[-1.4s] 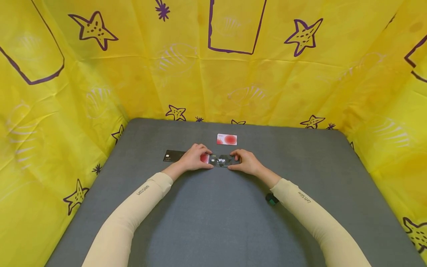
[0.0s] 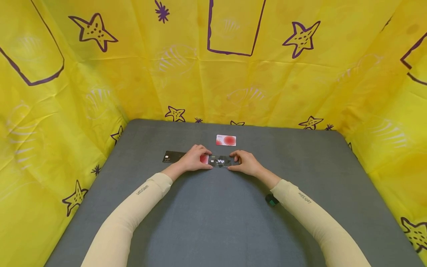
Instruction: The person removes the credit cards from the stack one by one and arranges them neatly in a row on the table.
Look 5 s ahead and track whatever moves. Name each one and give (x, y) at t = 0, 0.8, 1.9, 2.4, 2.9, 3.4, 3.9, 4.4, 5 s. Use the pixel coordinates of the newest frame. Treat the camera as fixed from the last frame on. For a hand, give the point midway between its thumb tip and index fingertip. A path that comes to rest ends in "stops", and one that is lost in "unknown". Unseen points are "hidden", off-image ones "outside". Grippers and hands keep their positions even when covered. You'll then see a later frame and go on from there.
left hand: (210, 162) (212, 155) (213, 148) (214, 145) (215, 142) stops
right hand: (227, 163) (227, 160) (231, 151) (233, 147) (234, 145) stops

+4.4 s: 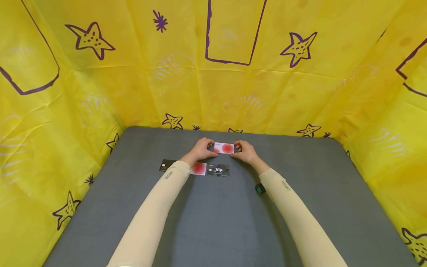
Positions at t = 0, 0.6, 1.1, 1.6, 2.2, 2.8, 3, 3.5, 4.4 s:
red and white card: (224, 148) (224, 148) (224, 148) (224, 148) (224, 147) (225, 148) (225, 148) (225, 149) (231, 156)
left hand: (213, 150) (215, 149) (215, 149) (215, 149) (215, 148) (215, 148) (215, 148) (215, 150) (220, 156)
right hand: (230, 150) (230, 150) (230, 150) (230, 150) (229, 149) (230, 149) (230, 149) (231, 151) (236, 157)

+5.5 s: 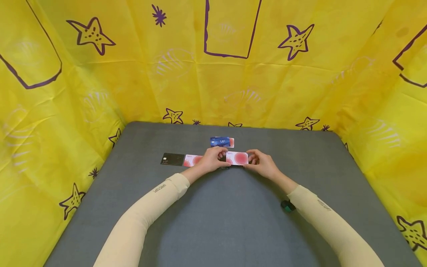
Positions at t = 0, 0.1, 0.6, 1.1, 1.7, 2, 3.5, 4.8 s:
left hand: (227, 160) (228, 161) (232, 162) (232, 165) (231, 165) (231, 165) (230, 165) (218, 158)

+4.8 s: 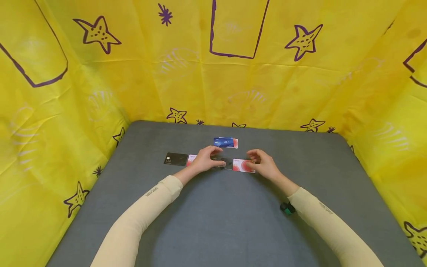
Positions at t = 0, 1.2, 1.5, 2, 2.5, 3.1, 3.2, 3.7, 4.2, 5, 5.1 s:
left hand: (221, 158) (215, 148) (213, 146) (212, 145) stops
right hand: (245, 159) (236, 148) (235, 147) (232, 145) (231, 144) stops

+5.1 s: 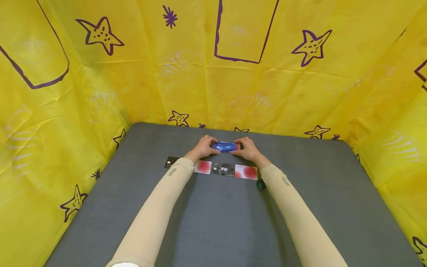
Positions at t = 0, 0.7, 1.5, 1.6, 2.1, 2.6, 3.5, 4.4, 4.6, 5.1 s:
blue VIP card: (225, 147) (226, 146) (226, 146) (226, 146) (228, 146) (232, 149) (242, 160) (257, 168) (260, 169) (268, 172)
left hand: (216, 147) (216, 147) (217, 146) (217, 146) (218, 147) (222, 150) (233, 161) (248, 169) (251, 169) (259, 172)
right hand: (231, 148) (231, 148) (232, 147) (232, 147) (234, 149) (238, 152) (249, 163) (264, 172) (267, 172) (275, 175)

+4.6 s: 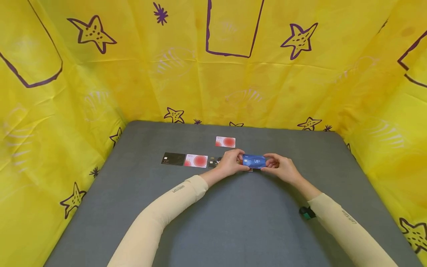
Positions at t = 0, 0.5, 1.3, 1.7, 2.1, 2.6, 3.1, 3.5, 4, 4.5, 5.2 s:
blue VIP card: (254, 161) (262, 164) stops
left hand: (245, 162) (253, 165) (257, 166) (257, 167) (257, 167) (257, 167) (256, 166) (254, 165) (244, 162) (234, 158) (221, 151)
right hand: (261, 164) (269, 167) (273, 168) (272, 169) (272, 169) (273, 169) (272, 167) (268, 164) (260, 161) (251, 157) (243, 151)

